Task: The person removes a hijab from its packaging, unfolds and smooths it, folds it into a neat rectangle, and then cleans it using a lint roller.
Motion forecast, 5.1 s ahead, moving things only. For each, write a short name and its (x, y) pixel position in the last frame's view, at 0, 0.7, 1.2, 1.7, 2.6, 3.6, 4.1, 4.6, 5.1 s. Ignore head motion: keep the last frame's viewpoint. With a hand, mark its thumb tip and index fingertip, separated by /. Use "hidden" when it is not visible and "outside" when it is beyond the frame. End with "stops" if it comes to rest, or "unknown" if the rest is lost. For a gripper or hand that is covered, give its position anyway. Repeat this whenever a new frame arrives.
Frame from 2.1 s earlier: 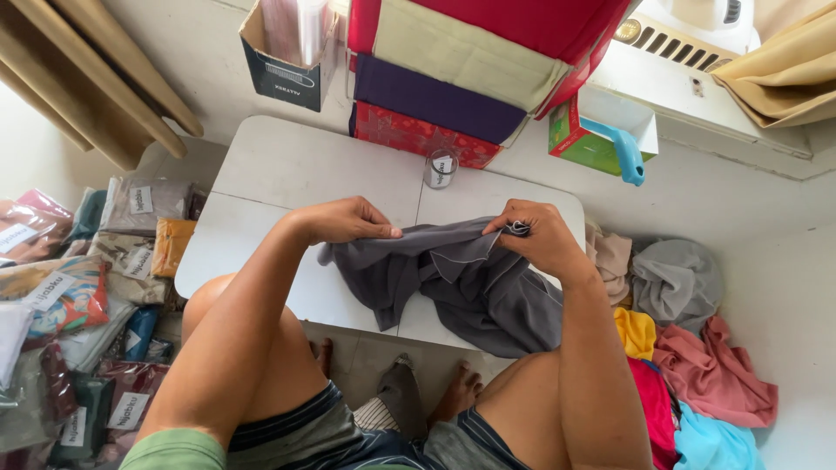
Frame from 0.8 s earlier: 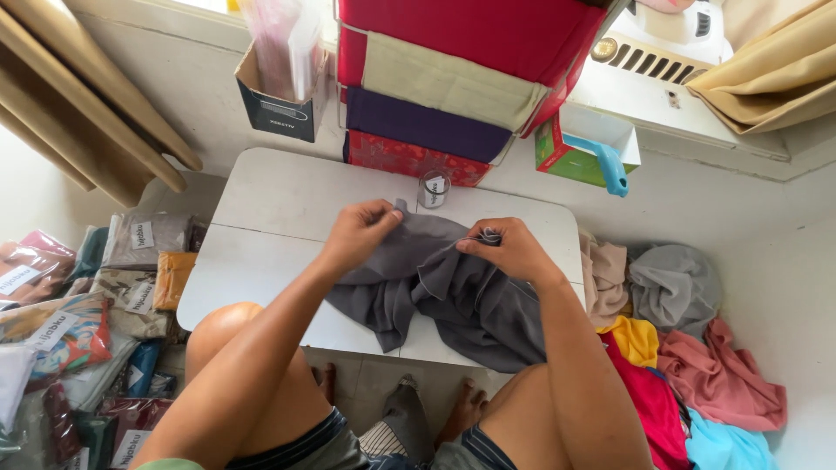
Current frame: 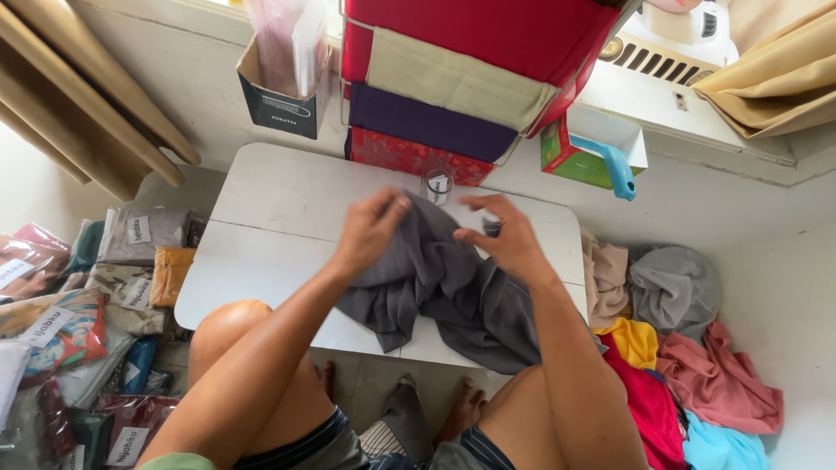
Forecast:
dark gray hijab: (438, 277) (397, 277) (422, 295) (435, 288) (428, 270) (424, 280) (419, 278) stops
left hand: (401, 201)/(407, 204) (151, 171)/(158, 173) (446, 281)/(446, 279) (453, 257)/(455, 263) (160, 146)/(178, 139) (406, 254)/(409, 256) stops
right hand: (455, 237)/(462, 206) (587, 276)/(615, 236) (474, 261)/(502, 222) (488, 241)/(490, 231) (729, 267)/(720, 263) (440, 265)/(447, 264) (421, 265)/(422, 262) (416, 261)/(422, 252) (415, 264)/(422, 253)

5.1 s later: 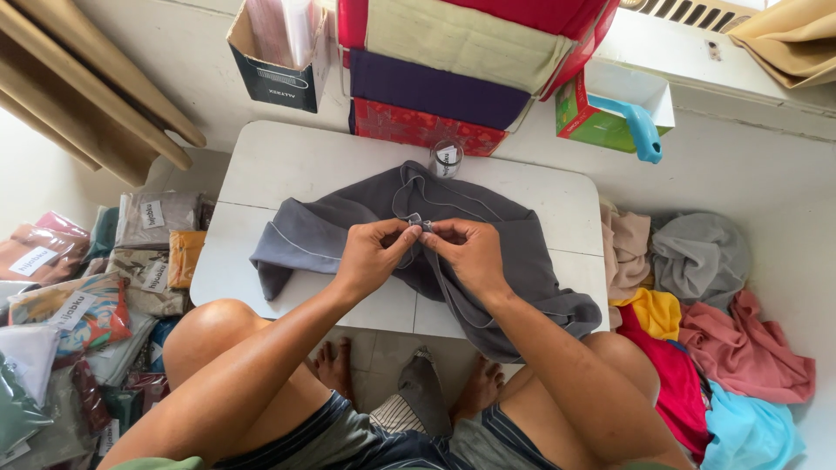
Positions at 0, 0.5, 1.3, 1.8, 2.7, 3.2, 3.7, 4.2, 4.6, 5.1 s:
dark gray hijab: (421, 257) (423, 224) (404, 263) (347, 240) (394, 215) (364, 215) (365, 215) (382, 208) (367, 222) (370, 216)
left hand: (415, 228)/(417, 239) (416, 250)/(402, 251) (340, 318)/(341, 318) (68, 122)/(50, 123) (139, 67)/(138, 65) (121, 100)/(127, 67) (112, 70)/(108, 67) (95, 77)/(122, 73) (112, 74)/(121, 72) (83, 72)/(110, 63)
right hand: (420, 241)/(428, 229) (426, 250)/(406, 232) (401, 274)/(434, 306) (511, 218)/(548, 215) (606, 262)/(606, 243) (527, 305)/(530, 299) (556, 244)/(564, 228) (584, 261)/(594, 244) (567, 327)/(603, 306) (573, 289)/(586, 263)

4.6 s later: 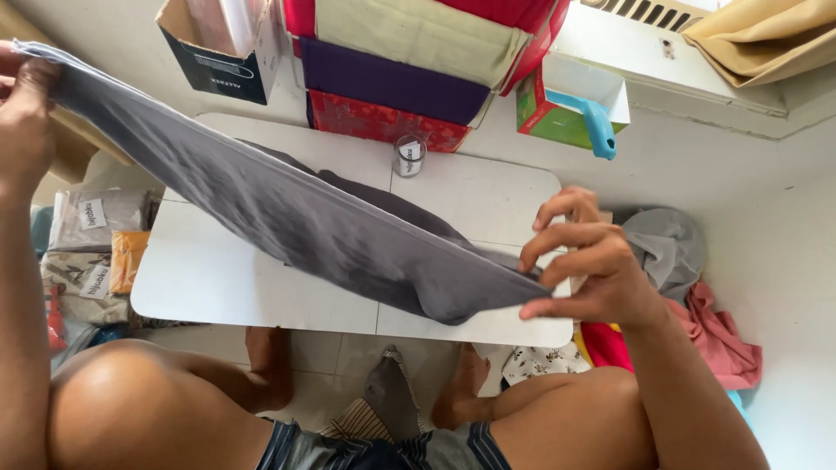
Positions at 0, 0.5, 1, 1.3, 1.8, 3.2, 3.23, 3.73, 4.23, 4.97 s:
dark gray hijab: (320, 222) (325, 216) (311, 234) (304, 232) (307, 235) (369, 305) (363, 305) (418, 110) (380, 172) (348, 261)
left hand: (30, 63)/(42, 61) outside/(29, 50) (16, 52)/(38, 44) outside/(29, 45) outside/(31, 43) (99, 142)/(122, 157) (95, 118)/(113, 126) unknown
right hand: (519, 325)/(553, 303) (527, 286)/(540, 259) (521, 333)/(530, 309) (504, 315)/(508, 304) (490, 328)/(511, 315) (688, 289)/(684, 289) (678, 263)/(673, 262) (799, 37)/(792, 14) (734, 240)/(720, 220) (525, 273)/(522, 274)

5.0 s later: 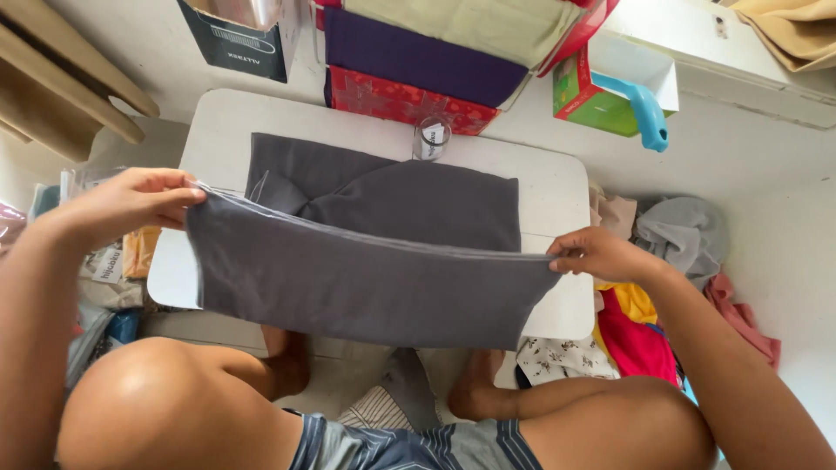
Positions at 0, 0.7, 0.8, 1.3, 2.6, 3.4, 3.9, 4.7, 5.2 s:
left hand: (195, 195)/(204, 207) (223, 218)/(229, 227) (219, 240)/(225, 251) (233, 225)/(231, 227) (273, 188)/(261, 184) (261, 167)/(259, 187) (272, 202)/(264, 193) (265, 142)/(267, 133) (247, 123)/(255, 108)
right hand: (557, 267)/(554, 268) (533, 267)/(528, 263) (532, 279)/(525, 277) (517, 280)/(511, 275) (513, 200)/(509, 192) (513, 204)/(510, 196) (513, 204)/(512, 198) (510, 198)/(511, 193) (514, 186)/(512, 176)

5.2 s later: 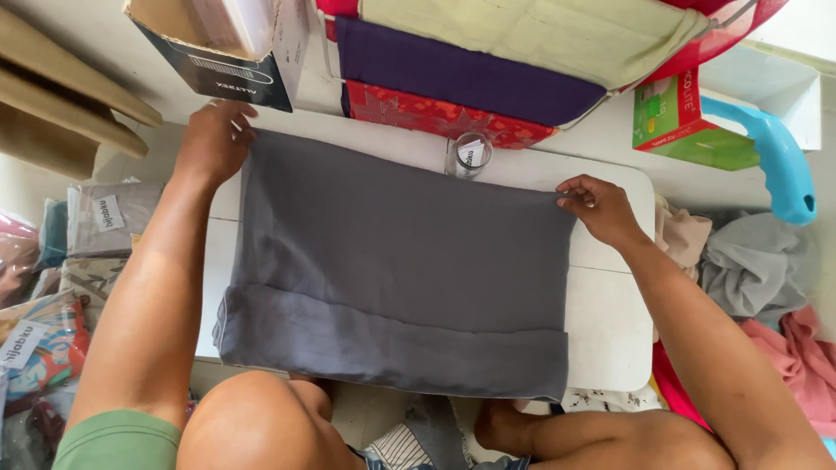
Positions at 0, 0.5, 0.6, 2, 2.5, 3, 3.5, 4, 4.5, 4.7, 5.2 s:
dark gray hijab: (402, 272) (401, 269) (400, 274) (399, 280) (403, 295) (407, 295) (403, 296) (412, 251) (410, 274) (419, 282) (438, 293)
left hand: (244, 136)/(251, 117) (323, 244)/(320, 187) (321, 246)/(315, 187) (299, 313)/(292, 295) (292, 275)/(274, 279) (299, 320)/(297, 299) (238, 251)/(248, 233) (270, 134)/(266, 114) (334, 278)/(328, 212) (331, 306)/(333, 229) (349, 296)/(350, 230)
right hand: (563, 205)/(560, 192) (503, 266)/(517, 208) (506, 269)/(519, 208) (570, 313)/(557, 320) (556, 292)/(560, 295) (559, 290)/(562, 290) (580, 289)/(575, 282) (591, 204)/(584, 197) (487, 283)/(519, 231) (513, 280)/(539, 226) (521, 259)/(552, 213)

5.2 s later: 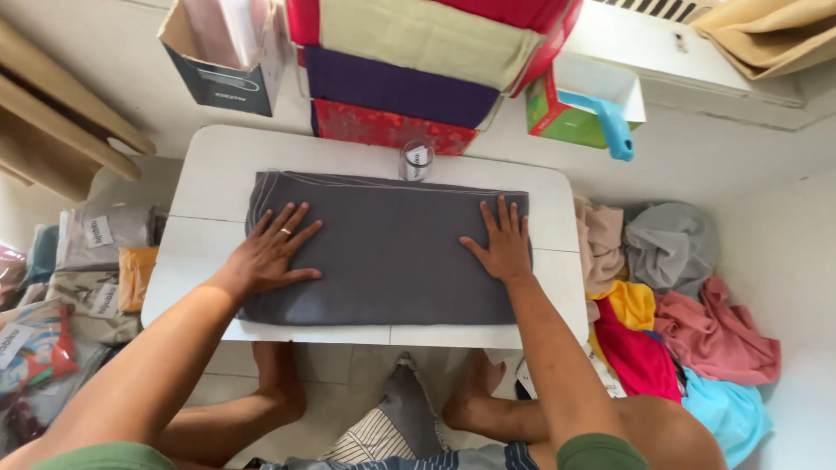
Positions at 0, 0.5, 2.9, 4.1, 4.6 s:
blue lint roller: (600, 111) (600, 111) (506, 229) (501, 284) (421, 252)
left hand: (319, 278)/(318, 224) (286, 250)/(266, 204) outside (263, 256)/(272, 236) (253, 256)/(259, 238)
right hand: (461, 240)/(483, 204) (571, 118)/(655, 81) (523, 244)/(525, 227) (532, 305)/(517, 277) (465, 255)/(439, 240)

